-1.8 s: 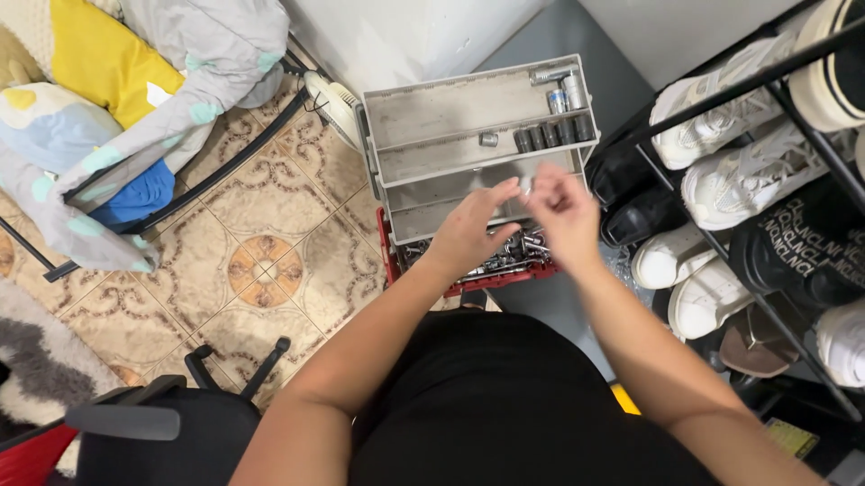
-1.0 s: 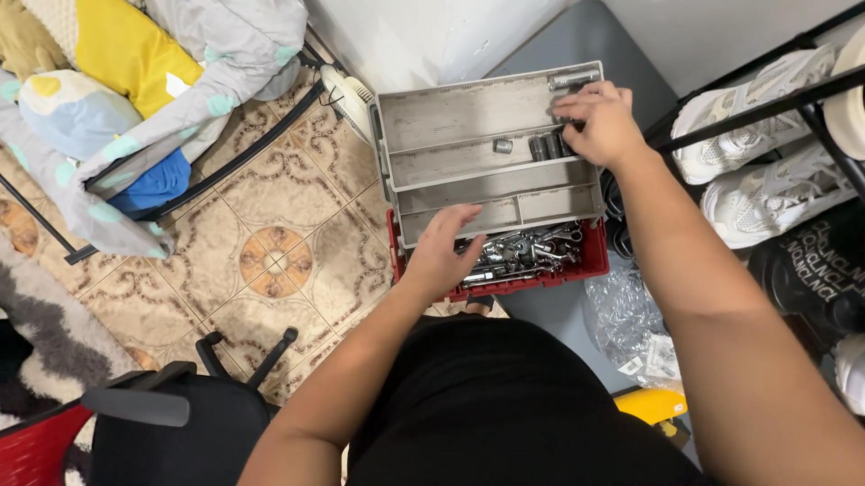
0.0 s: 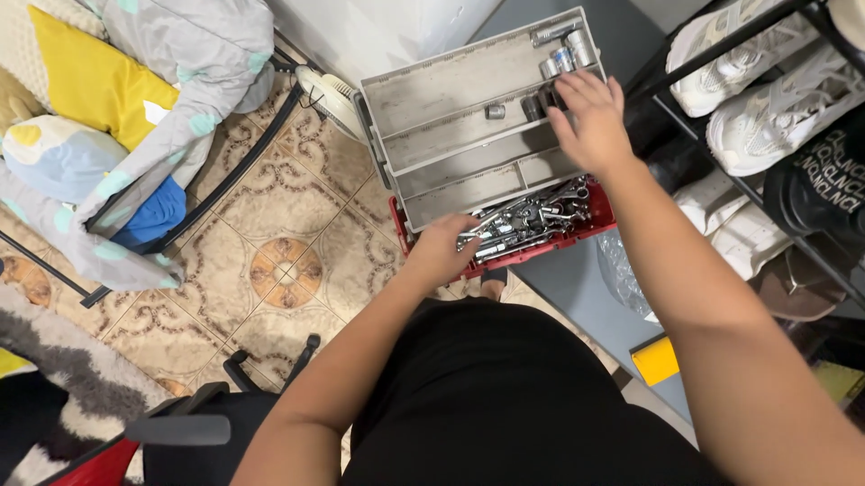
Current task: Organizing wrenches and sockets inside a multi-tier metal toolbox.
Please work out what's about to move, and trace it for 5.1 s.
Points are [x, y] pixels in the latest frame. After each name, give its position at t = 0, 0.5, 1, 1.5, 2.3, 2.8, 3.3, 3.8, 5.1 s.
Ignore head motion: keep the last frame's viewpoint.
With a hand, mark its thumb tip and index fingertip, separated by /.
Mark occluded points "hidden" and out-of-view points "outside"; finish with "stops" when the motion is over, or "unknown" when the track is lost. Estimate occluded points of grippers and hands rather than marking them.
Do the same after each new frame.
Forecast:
long dark steel bar wrench: hidden hidden hidden [442, 307] [453, 278] [453, 278] [501, 270] [479, 259] [476, 259]
left hand: [478, 240]/[477, 223] [481, 266]/[487, 238] [474, 259]/[477, 245] [422, 246]/[424, 241] [411, 274]/[413, 263] [435, 251]/[434, 222] [435, 249]/[435, 231] [441, 266]/[455, 253] [431, 276]/[433, 272]
right hand: [554, 112]/[557, 88] [579, 273]/[578, 256] [621, 223]/[616, 215] [487, 250]/[476, 233] [502, 254]/[493, 250] [531, 244]/[514, 226] [528, 264]/[519, 241] [505, 258]/[499, 240] [488, 281]/[489, 252]

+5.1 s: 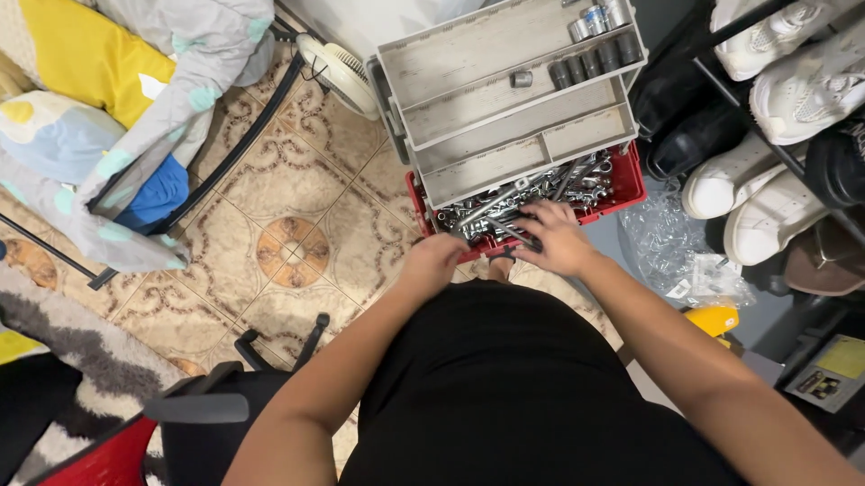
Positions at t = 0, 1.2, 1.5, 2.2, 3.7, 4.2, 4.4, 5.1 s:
long dark steel bar wrench: [511, 232] [515, 233] [512, 232] [510, 223] [492, 226] [508, 232] [506, 232] [499, 232]
left hand: [458, 250]/[461, 246] [475, 190]/[470, 188] [464, 209]/[459, 199] [479, 224]/[480, 209] [453, 249]/[452, 236] [483, 243]/[484, 210] [499, 248]/[488, 205] [476, 261]/[474, 237]
right hand: [517, 255]/[517, 224] [533, 249]/[521, 235] [533, 248]/[515, 228] [510, 214]/[511, 201] [561, 193]/[549, 159] [525, 234]/[519, 216] [503, 210]/[496, 192] [501, 196]/[501, 196]

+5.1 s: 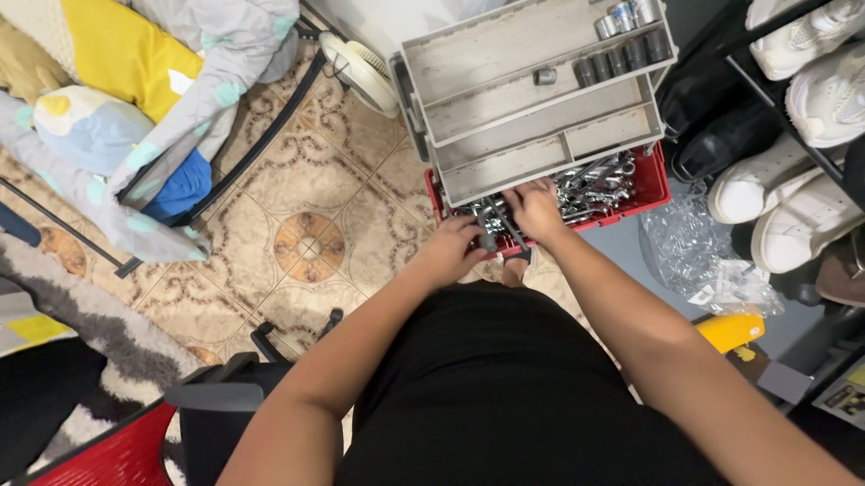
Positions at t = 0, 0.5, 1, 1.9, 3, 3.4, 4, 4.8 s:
chrome combination wrench: hidden hidden hidden hidden [528, 133] [494, 141] stops
left hand: [482, 258]/[480, 234] [481, 259]/[476, 233] [474, 254]/[473, 232] [477, 239]/[467, 215] [498, 173]/[474, 125] [486, 172]/[490, 141] [498, 173]/[484, 128] [497, 170]/[484, 131]
right hand: [509, 193]/[508, 193] [476, 194]/[485, 173] [508, 197]/[512, 193] [565, 206]/[569, 193] [572, 118]/[569, 114] [527, 130]/[532, 119] [668, 155]/[658, 150] [590, 181]/[582, 162]

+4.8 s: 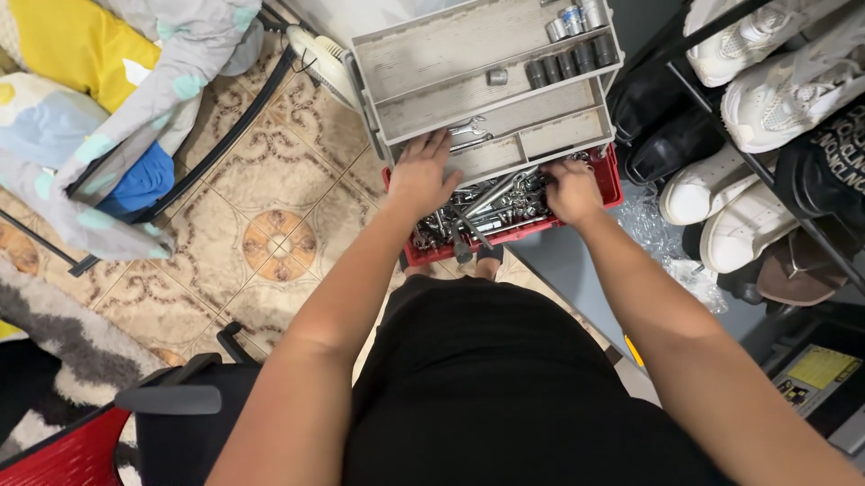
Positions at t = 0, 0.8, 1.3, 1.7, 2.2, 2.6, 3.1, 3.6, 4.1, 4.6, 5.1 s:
shiny chrome wrench: hidden hidden hidden [558, 174] [479, 149] [453, 132] [452, 136] [447, 136] [448, 134] [436, 142] [436, 142]
left hand: [459, 173]/[447, 135] [459, 233]/[465, 209] [463, 253]/[460, 239] [473, 220]/[471, 201] [439, 160]/[437, 150] [475, 180]/[450, 141] [468, 178]/[441, 137] [463, 165]/[428, 126] [462, 168]/[430, 129] [457, 178]/[431, 143] [447, 255]/[448, 233]
right hand: [551, 186]/[544, 168] [525, 194]/[512, 186] [544, 198]/[518, 174] [586, 167]/[603, 147] [524, 147]/[523, 142] [497, 104]/[495, 106] [493, 113]/[484, 113] [540, 136]/[533, 120] [561, 162]/[553, 153] [551, 183]/[544, 176] [517, 203]/[514, 189]

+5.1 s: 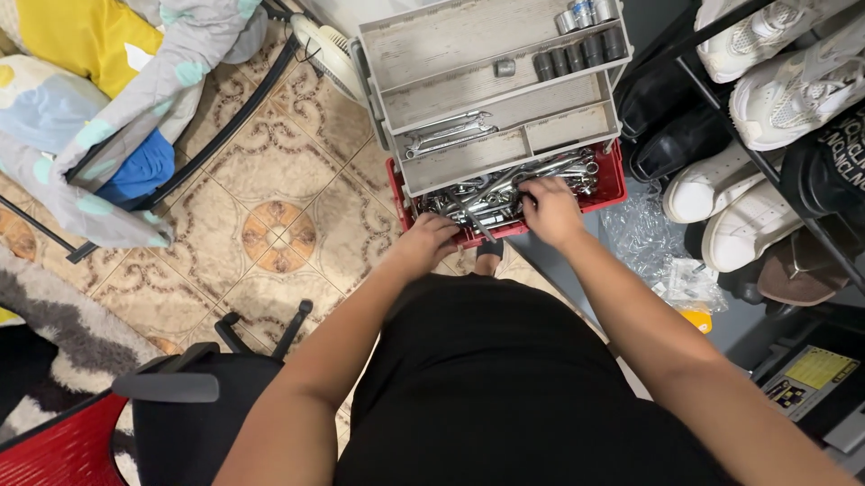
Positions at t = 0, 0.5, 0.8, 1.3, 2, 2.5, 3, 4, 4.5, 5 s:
tiny chrome socket: hidden hidden hidden hidden hidden [471, 194] [443, 162] [378, 87] stops
left hand: [454, 252]/[456, 230] [424, 216]/[421, 205] [420, 213]/[419, 209] [455, 228]/[458, 221] [457, 238]/[458, 230] [470, 203]/[470, 196] [406, 72]/[401, 60] [433, 236]/[432, 231] [461, 241]/[463, 232] [484, 137]/[489, 127]
right hand: [526, 202]/[523, 187] [492, 213]/[484, 202] [486, 207]/[487, 197] [514, 201]/[515, 185] [517, 201]/[517, 190] [521, 196]/[523, 189] [519, 173]/[518, 162] [547, 186]/[548, 177] [500, 203]/[509, 190] [561, 91]/[558, 79]

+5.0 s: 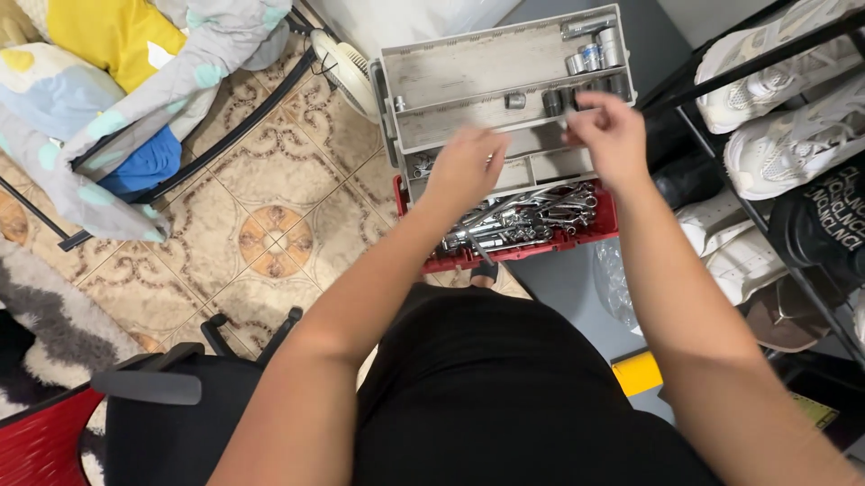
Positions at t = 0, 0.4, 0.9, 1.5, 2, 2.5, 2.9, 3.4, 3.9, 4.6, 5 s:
short chrome socket: [574, 63] [574, 63] [574, 63] [574, 63] [574, 63] [574, 63] [574, 63] [574, 63] [566, 63] [554, 63] hidden
grey steel socket: [569, 121] [534, 106] [544, 102] [544, 102] [544, 102] [544, 102] [544, 102] [544, 102] [544, 102] hidden hidden
long chrome socket: hidden hidden hidden hidden hidden [590, 195] [555, 210] [521, 188] [543, 49] [613, 28] [594, 54]
left hand: [500, 152]/[506, 143] [518, 103]/[509, 107] [518, 108]/[521, 108] [494, 211]/[500, 207] [472, 221]/[477, 214] [468, 221]/[471, 214] [531, 206]/[538, 204] [520, 213]/[519, 189] [475, 183]/[474, 170] [564, 87]/[568, 79] [564, 75]/[568, 50]
right hand: [576, 115]/[573, 104] [539, 107]/[533, 98] [590, 136]/[585, 128] [601, 202]/[604, 190] [550, 206]/[573, 202] [612, 198]/[601, 196] [573, 206]/[565, 197] [529, 189]/[526, 171] [543, 41]/[557, 29] [615, 16]/[629, 1] [593, 47]/[605, 47]

